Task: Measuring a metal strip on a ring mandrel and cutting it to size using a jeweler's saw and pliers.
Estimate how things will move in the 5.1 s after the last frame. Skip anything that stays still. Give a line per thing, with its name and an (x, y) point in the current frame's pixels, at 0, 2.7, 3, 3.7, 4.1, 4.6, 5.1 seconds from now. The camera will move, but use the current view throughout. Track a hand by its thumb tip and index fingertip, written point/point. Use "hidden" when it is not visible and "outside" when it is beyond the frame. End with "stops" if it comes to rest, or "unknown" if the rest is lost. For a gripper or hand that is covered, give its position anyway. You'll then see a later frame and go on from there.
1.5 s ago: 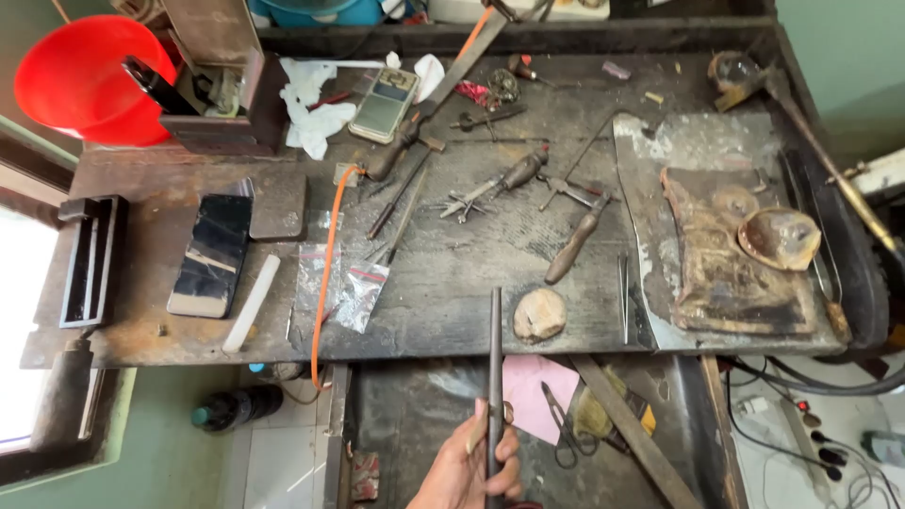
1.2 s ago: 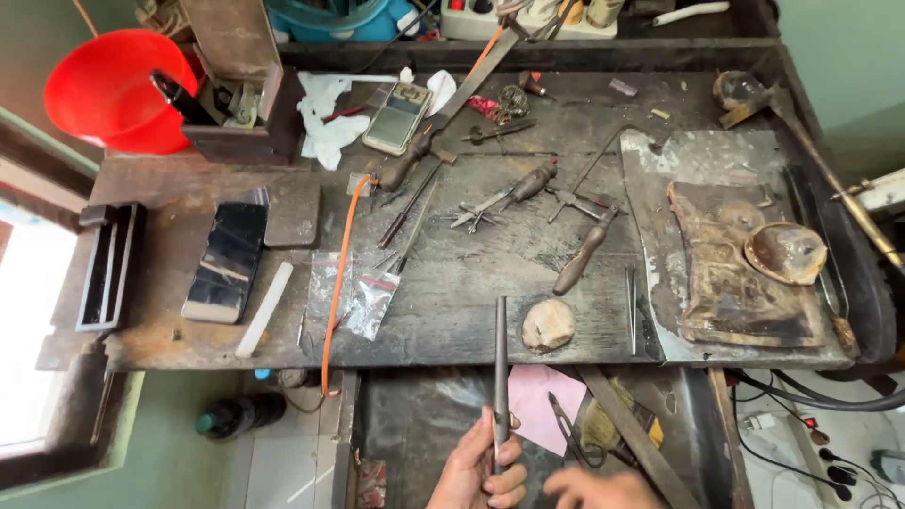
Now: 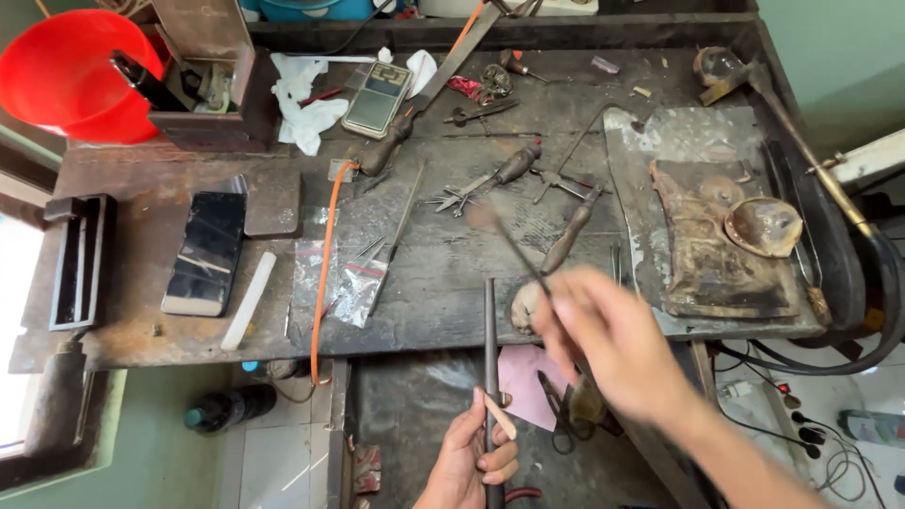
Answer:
tapered steel ring mandrel: (492, 396) (529, 356) (533, 366) (517, 363) (533, 378) (529, 376) (550, 381)
flat pale metal strip with curled end: (498, 413) (522, 390) (512, 414) (567, 426) (608, 452) (605, 452) (616, 452)
small hammer with thin dark handle: (520, 257) hidden (579, 446) (569, 457) stops
left hand: (479, 391)/(500, 423) (510, 391)/(531, 412) (509, 396)/(541, 401) (506, 388)/(519, 418) (510, 404)/(547, 410) (522, 398)/(520, 422) (539, 402)/(558, 416)

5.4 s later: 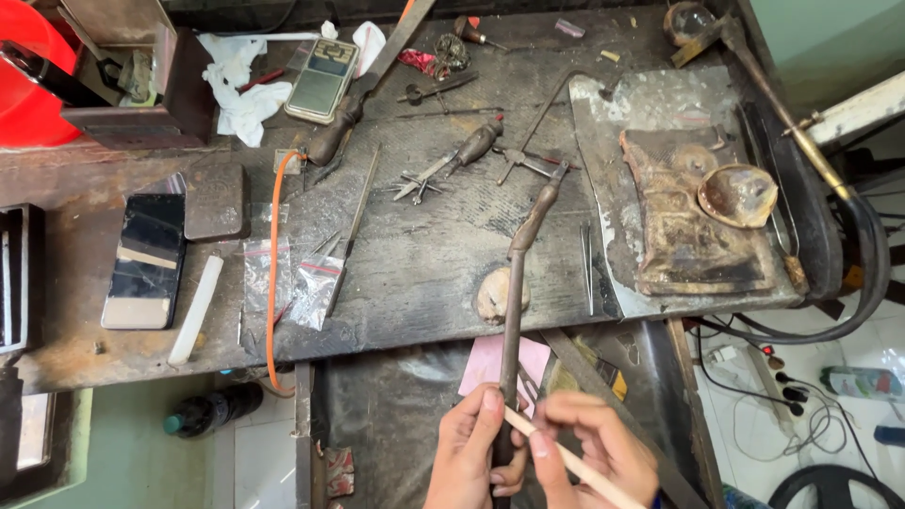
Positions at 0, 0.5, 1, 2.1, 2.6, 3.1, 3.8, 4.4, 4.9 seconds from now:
tapered steel ring mandrel: (511, 370) (505, 358) (527, 371) (495, 381) (629, 488) (725, 274) (611, 173) (567, 116) (494, 100)
flat pale metal strip with curled end: (568, 458) (577, 440) (591, 451) (553, 406) (226, 267) (417, 348) (389, 343) (347, 331) (358, 344)
jeweler's saw with wooden handle: (550, 174) (550, 174) (550, 174) (550, 174) (550, 174) (550, 174) (550, 174) (550, 174) (540, 136)
left hand: (498, 394)/(519, 415) (487, 393)/(527, 411) (501, 421)/(526, 422) (483, 426)/(514, 437) (278, 362)/(280, 325) (431, 408)/(422, 383) (399, 401)/(393, 375) (383, 387)/(390, 365) (386, 398)/(395, 373)
right hand: (536, 426)/(543, 415) (529, 421)/(533, 395) (555, 432)/(567, 450) (516, 444)/(504, 446) (639, 467)/(641, 443) (711, 343)/(753, 290) (606, 201)/(624, 193) (549, 151)/(567, 130) (485, 126)/(496, 126)

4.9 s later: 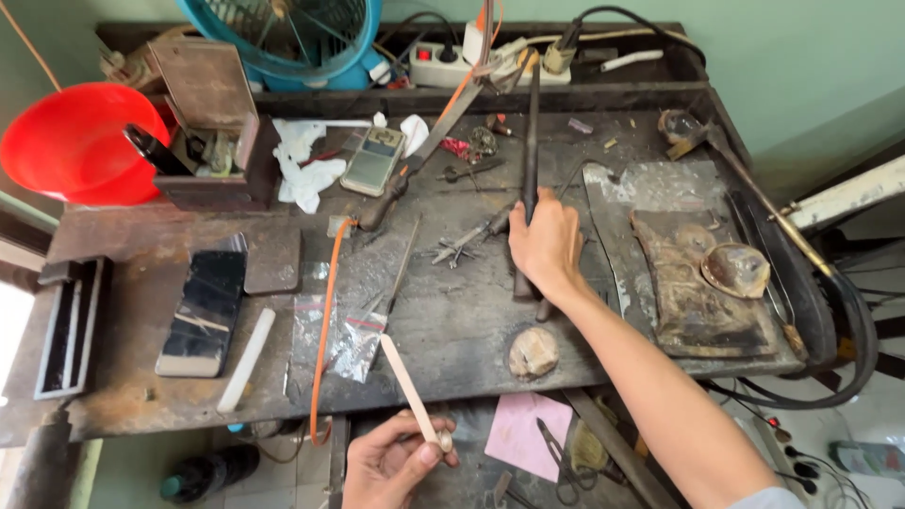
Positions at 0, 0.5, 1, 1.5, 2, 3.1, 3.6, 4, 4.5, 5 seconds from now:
tapered steel ring mandrel: (529, 181) (561, 177) (552, 177) (548, 182) stops
flat pale metal strip with curled end: (410, 393) (404, 381) (403, 384) (424, 385) (469, 379) (540, 389) (530, 407) stops
jeweler's saw with wooden handle: (568, 212) (599, 265) (613, 222) (608, 230) stops
left hand: (438, 446)/(443, 423) (430, 437)/(435, 417) (439, 438)/(438, 420) (447, 437)/(450, 392) (477, 426)/(481, 389) (524, 398)/(524, 374) (515, 400)/(519, 389) (517, 400)/(522, 383) (510, 392)/(514, 385) (512, 395)/(515, 391)
right hand: (522, 202)/(529, 202) (561, 208)/(567, 202) (547, 208)/(561, 217) (572, 273)/(577, 258) (621, 382)/(630, 369) (567, 408)/(563, 389) (550, 427)/(538, 422) (548, 434)/(536, 428) (543, 428)/(530, 420) (546, 435)/(534, 421)

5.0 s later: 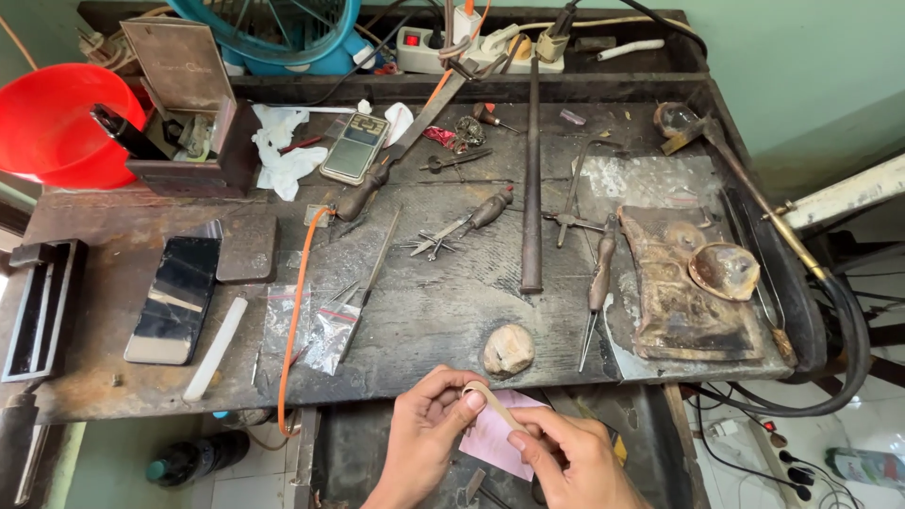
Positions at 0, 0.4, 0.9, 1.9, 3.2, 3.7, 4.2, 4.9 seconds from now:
flat pale metal strip with curled end: (499, 409) (509, 419) (504, 397) (421, 384) (389, 383) (438, 324) (495, 295) (563, 331)
red-handled pliers: hidden hidden hidden hidden outside (513, 484) (543, 404) (551, 377)
left hand: (481, 396)/(485, 392) (490, 426)/(496, 422) (494, 468)/(500, 397) (480, 421)/(471, 377) (449, 386)/(444, 358) (499, 346)/(489, 322) (522, 353)/(522, 332) (530, 372)/(547, 338)
right hand: (515, 438)/(504, 423) (555, 417)/(529, 398) (581, 379)/(574, 352) (540, 428)/(532, 404) outside/(536, 508) unknown

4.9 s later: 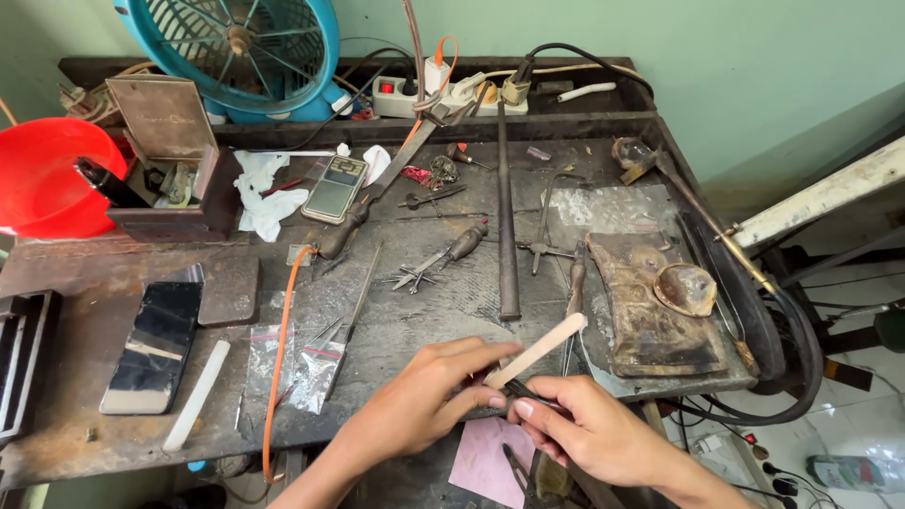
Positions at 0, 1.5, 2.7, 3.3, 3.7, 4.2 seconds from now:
flat pale metal strip with curled end: (536, 352) (570, 378) (539, 351) (523, 383) (450, 326) (501, 413)
red-handled pliers: (529, 397) (530, 423) (559, 388) (571, 409) (552, 365) (551, 364)
left hand: (507, 393)/(521, 359) (514, 403)/(505, 406) (485, 378)/(491, 368) (482, 389)/(477, 371) (421, 351)/(407, 353) (505, 422)/(504, 397)
right hand: (517, 405)/(524, 430) (522, 421)/(531, 454) (544, 406)/(531, 406) (581, 408)/(566, 384) (530, 392)/(533, 361) (524, 437)/(526, 420)

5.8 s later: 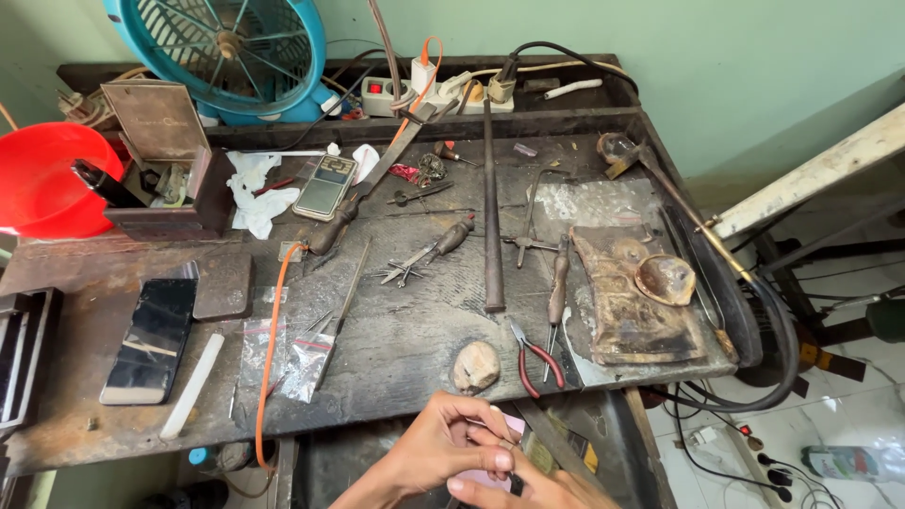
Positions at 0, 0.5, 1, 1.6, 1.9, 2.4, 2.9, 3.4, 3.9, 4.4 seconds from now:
flat pale metal strip with curled end: (488, 472) (490, 478) (483, 456) (453, 400) (458, 418) (466, 424) (455, 406) (453, 402) (455, 398) (441, 367)
left hand: (510, 461)/(507, 445) (521, 481)/(518, 456) (514, 453)/(515, 440) (497, 396)/(505, 375) (507, 409)/(516, 391) (510, 421)/(524, 392) (506, 412)/(516, 398) (499, 418)/(509, 401) (500, 419)/(510, 405) (482, 385)/(492, 367)

